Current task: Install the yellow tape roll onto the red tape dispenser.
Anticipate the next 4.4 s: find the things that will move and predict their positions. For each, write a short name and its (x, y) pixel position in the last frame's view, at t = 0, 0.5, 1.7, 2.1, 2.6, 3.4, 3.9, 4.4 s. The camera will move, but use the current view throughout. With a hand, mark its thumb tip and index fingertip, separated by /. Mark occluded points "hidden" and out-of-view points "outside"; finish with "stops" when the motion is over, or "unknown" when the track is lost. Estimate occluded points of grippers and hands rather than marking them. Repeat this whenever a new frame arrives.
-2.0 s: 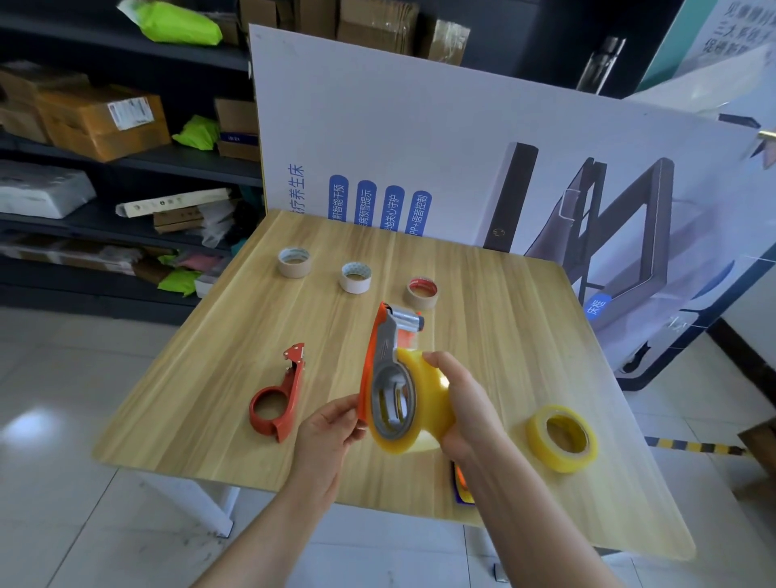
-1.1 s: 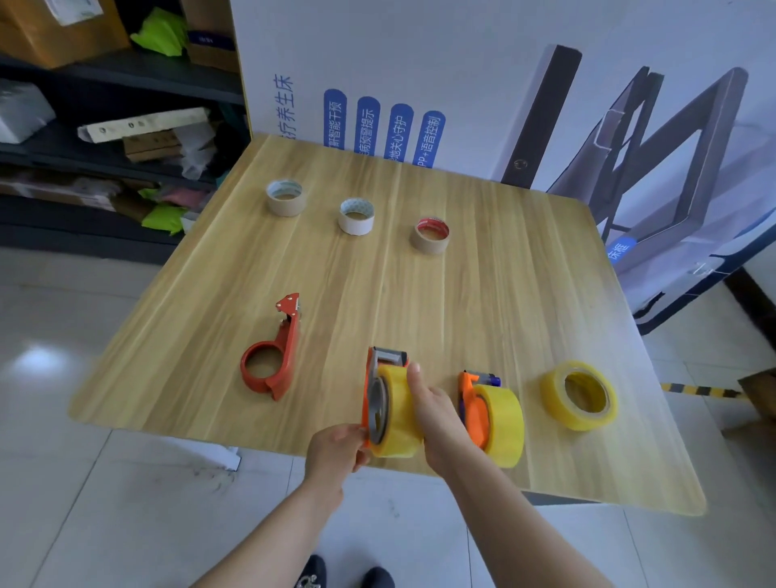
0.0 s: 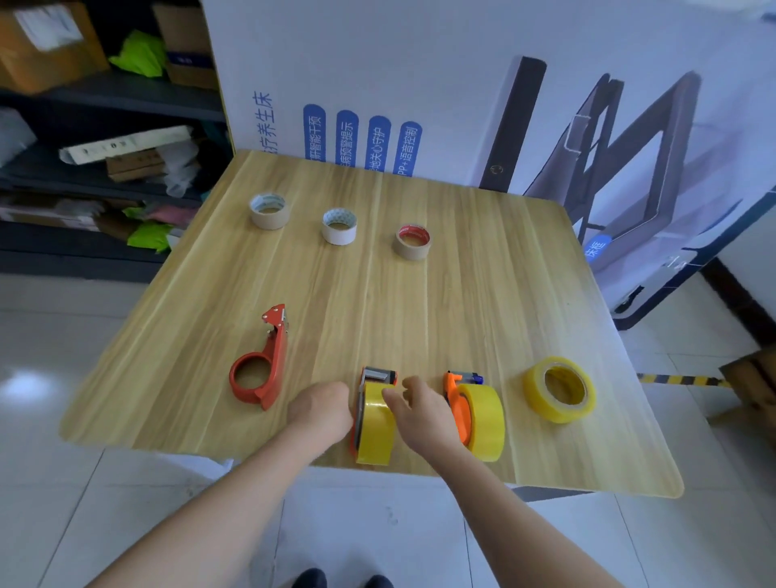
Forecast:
orange and grey tape dispenser with yellow tape: (376, 419) (375, 398) stops
yellow tape roll: (559, 389) (559, 389) (564, 355) (595, 274) (644, 216) (562, 210) (405, 201) (257, 196)
left hand: (333, 406)/(338, 413) (426, 362)/(422, 362) (545, 337)/(552, 323) (571, 269)/(583, 246) (599, 201)/(631, 175) (529, 177)/(536, 179) (378, 173)/(397, 141) (239, 163)/(251, 112)
right hand: (387, 386)/(402, 384) (505, 393)/(518, 384) (581, 359)/(589, 353) (610, 289)/(625, 268) (682, 204)/(666, 226) (607, 196)/(570, 176) (417, 170)/(384, 164) (244, 164)/(221, 154)

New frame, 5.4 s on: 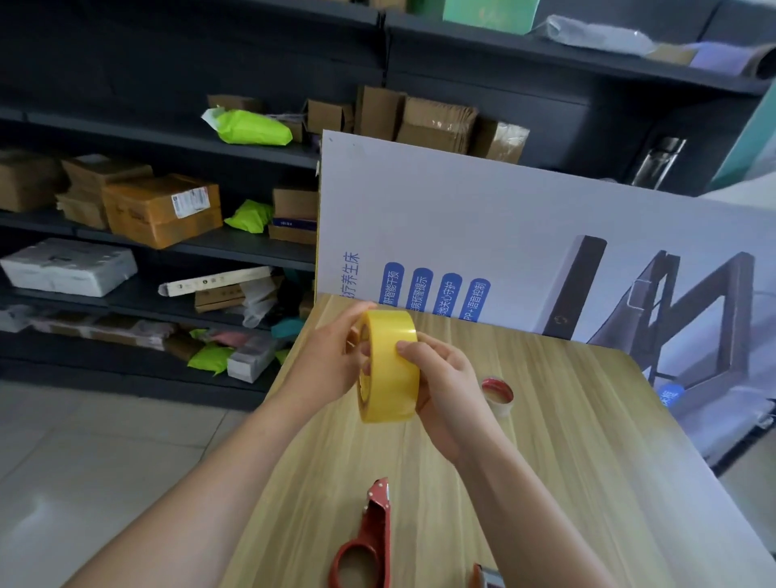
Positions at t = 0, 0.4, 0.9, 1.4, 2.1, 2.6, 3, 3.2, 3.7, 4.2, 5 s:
yellow tape roll: (388, 365) (369, 365) (385, 356) (390, 355) (393, 335) (395, 324) (395, 323) (393, 325) (389, 331) (387, 341) (381, 364)
left hand: (370, 347)/(387, 308) (363, 344)/(371, 300) (373, 340)/(384, 303) (374, 320)/(394, 297) (375, 329)/(391, 301) (389, 324)/(391, 310) (369, 324)/(387, 310) (371, 337)/(388, 313) (411, 322)/(420, 283) (407, 331)/(402, 309) (390, 325)/(387, 329)
right hand: (396, 347)/(375, 336) (370, 345)/(353, 337) (394, 349)/(363, 329) (405, 337)/(372, 324) (412, 336)/(375, 307) (419, 305)/(394, 301) (425, 321)/(393, 297) (416, 319)/(379, 292) (408, 329)/(370, 298) (398, 344)/(369, 322) (391, 369)/(366, 347)

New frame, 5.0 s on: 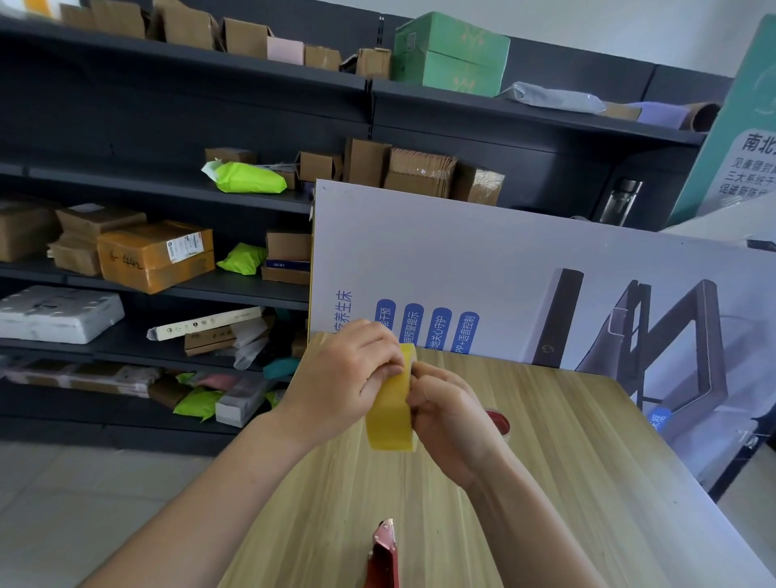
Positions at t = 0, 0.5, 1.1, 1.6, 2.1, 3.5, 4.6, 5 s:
yellow tape roll: (392, 398) (400, 410) (395, 456) (369, 449) (380, 433) outside outside outside
red tape dispenser: (382, 559) (382, 559) (382, 559) (382, 559) (382, 559) (382, 559) (391, 468) (387, 482)
left hand: (397, 360)/(395, 365) (370, 349)/(372, 365) (370, 396)/(387, 395) (362, 382)/(367, 392) (351, 401)/(357, 413) (334, 580)/(341, 553) (353, 587)/(367, 556) (346, 582)/(358, 559)
right hand: (402, 402)/(376, 383) (387, 407)/(387, 391) (409, 408)/(398, 408) (395, 388)/(405, 405) (354, 447)/(371, 444) (393, 562)/(405, 563) (390, 580)/(405, 573) outside/(395, 576)

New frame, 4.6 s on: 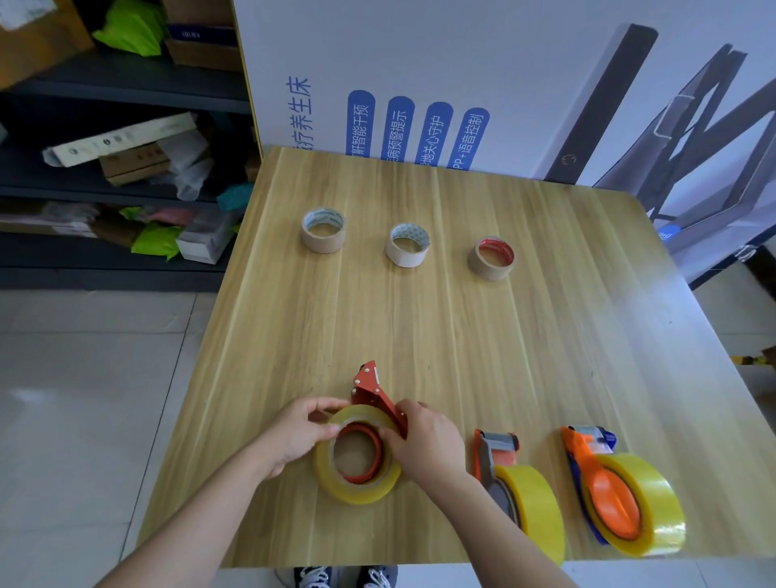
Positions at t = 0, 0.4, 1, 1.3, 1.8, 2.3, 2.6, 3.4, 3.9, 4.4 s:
yellow tape roll: (358, 455) (352, 456) (346, 387) (329, 345) (340, 292) (368, 287) (373, 305) (396, 290) (386, 309) (360, 327)
red tape dispenser: (369, 430) (360, 433) (370, 359) (335, 310) (274, 236) (338, 187) (350, 220) (395, 193) (407, 238) (345, 273)
left hand: (340, 430)/(353, 404) (333, 424)/(344, 401) (339, 406)/(357, 375) (354, 368)/(348, 324) (245, 172)/(243, 153) (316, 159)/(296, 42) (321, 163)/(314, 24) (385, 204)/(372, 203) (337, 139)/(324, 148) (298, 60)/(289, 97)
right hand: (380, 422)/(395, 412) (374, 437)/(384, 415) (368, 376)/(378, 345) (377, 297)/(363, 322) (342, 291)/(321, 280) (390, 256)/(341, 267) (368, 288)/(340, 268) (373, 247)/(369, 276) (352, 296)/(367, 290) (338, 370)/(337, 304)

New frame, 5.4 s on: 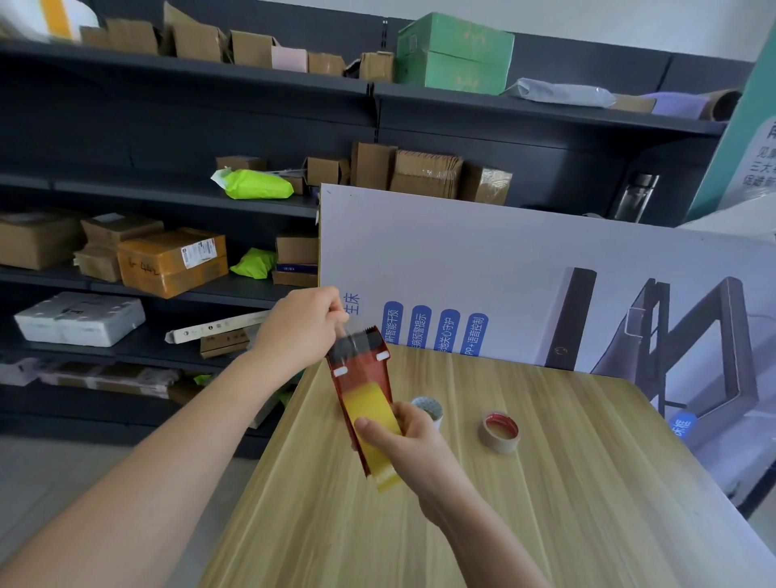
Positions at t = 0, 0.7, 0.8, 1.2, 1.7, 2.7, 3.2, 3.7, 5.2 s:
yellow tape roll: (373, 433) (369, 441) (366, 452) (356, 458) (358, 467) (369, 451) (373, 442) (393, 481) outside
red tape dispenser: (361, 390) (353, 398) (349, 410) (340, 419) (338, 432) (351, 418) (357, 419) (373, 458) outside
left hand: (341, 307)/(338, 319) (334, 284)/(331, 298) (349, 289)/(346, 304) (331, 278)/(327, 292) (311, 266)/(314, 279) (296, 346)/(301, 343) (329, 426)/(337, 426) (337, 476)/(365, 484) outside
right hand: (354, 416)/(363, 411) (349, 424)/(352, 418) (353, 415)/(356, 417) (351, 412)/(353, 426) (360, 405)/(365, 429) (386, 425)/(379, 433) (390, 405)/(386, 410) (408, 441)/(396, 449) outside

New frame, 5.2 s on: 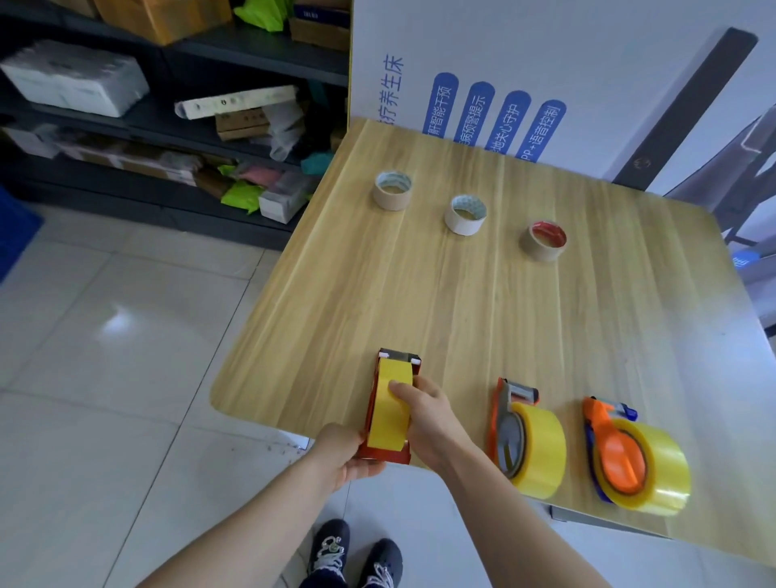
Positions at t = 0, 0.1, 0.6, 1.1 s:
left hand: (363, 442)/(379, 443) (358, 443)/(374, 451) (378, 389)/(374, 364) (380, 395)/(386, 390)
right hand: (388, 386)/(384, 382) (388, 388)/(383, 382) (387, 386)/(407, 369) (396, 391)/(408, 375)

